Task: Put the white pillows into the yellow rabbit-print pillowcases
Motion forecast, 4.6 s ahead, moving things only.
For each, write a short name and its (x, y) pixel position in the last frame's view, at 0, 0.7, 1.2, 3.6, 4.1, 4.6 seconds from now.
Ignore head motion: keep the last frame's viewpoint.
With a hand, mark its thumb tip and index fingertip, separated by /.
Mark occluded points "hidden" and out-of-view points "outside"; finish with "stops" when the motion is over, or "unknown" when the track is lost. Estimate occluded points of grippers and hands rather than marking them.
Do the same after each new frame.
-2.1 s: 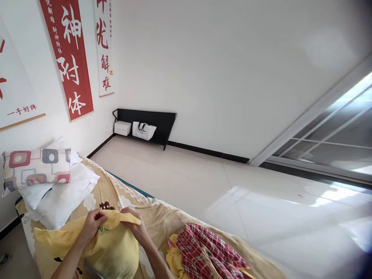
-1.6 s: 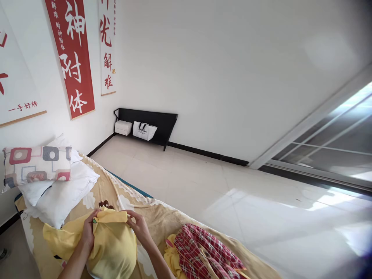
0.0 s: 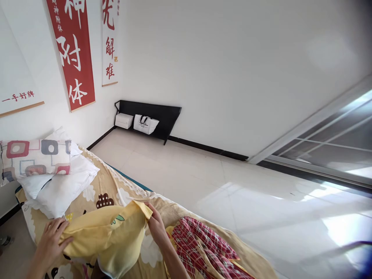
yellow rabbit-print pillowcase with white pillow inside: (108, 236) (107, 237) (115, 205) (113, 224) (115, 233) (115, 239)
left hand: (71, 236)/(71, 222) (65, 216)/(55, 228) (56, 188)/(42, 201) (67, 217)/(64, 221) (64, 244)/(62, 254) (66, 260)/(64, 268)
right hand: (140, 209)/(138, 209) (151, 198)/(147, 199) (175, 171)/(172, 180) (141, 208)/(144, 210) (154, 234)/(158, 245) (154, 237)/(158, 246)

